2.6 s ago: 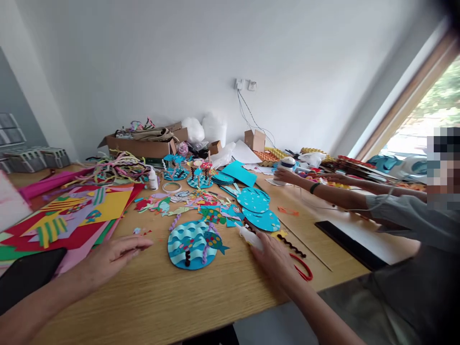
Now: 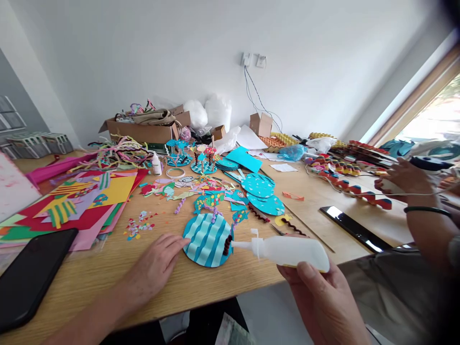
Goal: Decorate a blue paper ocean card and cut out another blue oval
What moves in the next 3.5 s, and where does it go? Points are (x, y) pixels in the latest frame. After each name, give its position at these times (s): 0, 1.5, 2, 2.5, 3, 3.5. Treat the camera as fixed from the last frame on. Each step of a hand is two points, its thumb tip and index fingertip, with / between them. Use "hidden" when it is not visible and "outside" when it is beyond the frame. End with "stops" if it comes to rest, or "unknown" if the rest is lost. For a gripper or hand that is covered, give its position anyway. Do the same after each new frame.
clear glue bottle with yellow label: (289, 253) (285, 291) (270, 282) (257, 274) (245, 266) (227, 251)
left hand: (174, 252)/(193, 243) (204, 220)/(211, 221) (215, 222)/(217, 220) (219, 221)/(218, 221) (222, 220)/(222, 217) (222, 220)/(224, 214)
right hand: (296, 259)/(288, 242) (279, 296)/(281, 272) unknown

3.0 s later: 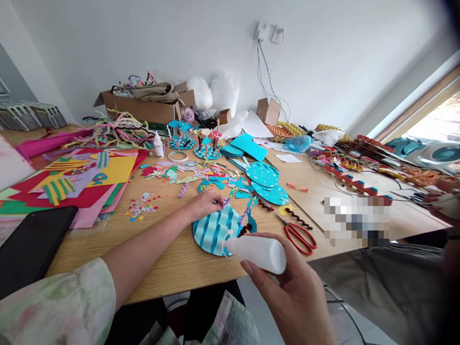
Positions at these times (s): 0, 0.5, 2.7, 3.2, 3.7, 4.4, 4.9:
clear glue bottle with yellow label: (257, 253) (237, 236) (223, 228) (225, 224) (232, 224) (226, 226) (224, 226)
right hand: (245, 258)/(250, 243) (226, 239)/(236, 233) (217, 232)/(223, 236) (215, 231)/(223, 228) (219, 232)/(229, 228) (217, 232)/(227, 231) (216, 233)/(225, 235)

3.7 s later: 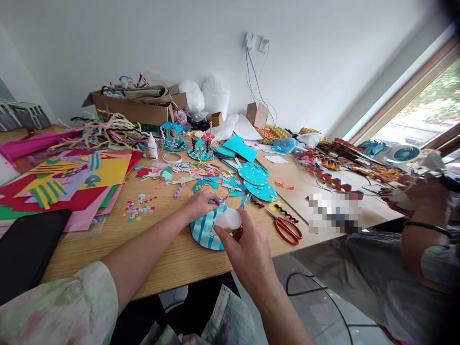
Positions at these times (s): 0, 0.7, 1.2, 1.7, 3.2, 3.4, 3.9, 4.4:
clear glue bottle with yellow label: (229, 219) (223, 222) (221, 222) (220, 223) (224, 224) (236, 222) (272, 224) (286, 217)
right hand: (218, 227)/(227, 223) (215, 227)/(224, 226) (214, 229)/(223, 230) (213, 229)/(222, 231) (215, 230)/(225, 226) (225, 227)/(235, 223) (281, 222)/(279, 216) (289, 217)/(288, 218)

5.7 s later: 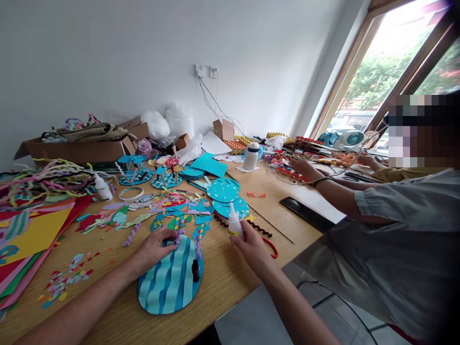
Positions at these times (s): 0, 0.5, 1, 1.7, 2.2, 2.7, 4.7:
blue oval ocean card with waves and fish: (170, 276) (172, 277) (174, 275) (174, 275) (174, 275) (175, 275) (164, 284)
right hand: (232, 237)/(231, 225) (230, 239)/(230, 230) (237, 253)/(236, 258) (215, 246)/(214, 247) (213, 252)/(214, 255) (206, 239)/(204, 239) (175, 247)/(174, 244)

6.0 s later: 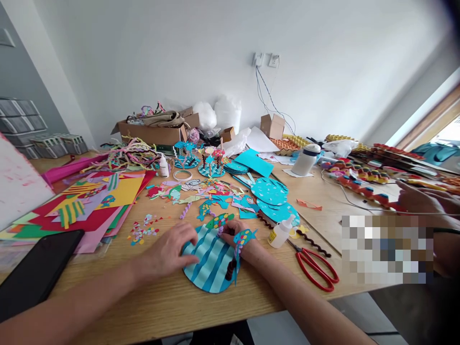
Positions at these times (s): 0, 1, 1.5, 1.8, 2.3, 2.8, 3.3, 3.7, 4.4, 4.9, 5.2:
blue and yellow paper fish on purple pipe cleaner: (205, 208) (205, 208) (205, 209) (205, 209) (191, 191) (167, 182) (171, 196) (199, 219) (224, 192) (238, 208) (231, 220)
left hand: (200, 258)/(196, 249) (183, 204)/(186, 207) unknown
right hand: (222, 235)/(220, 235) (223, 237)/(220, 237) (227, 235)/(221, 232) (231, 231)/(225, 228) (234, 223)/(234, 220) (242, 208)/(240, 208) (258, 211)/(254, 209) (205, 237)/(206, 245) (204, 227)/(213, 238) (194, 259)/(207, 243) (192, 253)/(205, 252)

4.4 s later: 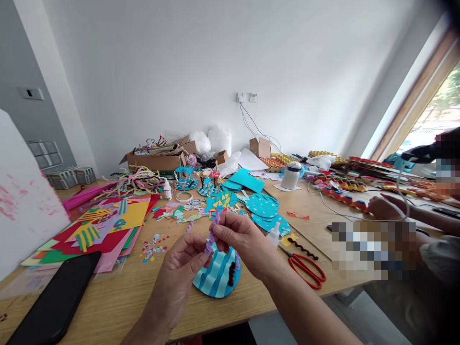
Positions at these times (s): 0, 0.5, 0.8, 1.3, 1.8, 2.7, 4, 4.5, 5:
blue and yellow paper fish on purple pipe cleaner: (220, 202) (229, 212) (226, 221) (226, 224) (221, 233) (228, 234) (206, 225) (198, 223) (192, 229)
left hand: (212, 250)/(209, 246) (209, 251)/(204, 249) (208, 249)/(205, 250) (207, 245)/(208, 246) (212, 246)/(212, 251) (217, 256)/(213, 266) (216, 250)/(209, 243) (216, 247)/(212, 239) (208, 242)/(206, 242)
right hand: (210, 225)/(215, 235) (205, 246)/(212, 240) (202, 246)/(211, 247) (212, 238)/(214, 244) (212, 243)/(209, 248) (216, 249)/(216, 251) (214, 248)/(216, 249) (216, 243)/(211, 242) (237, 226)/(235, 228)

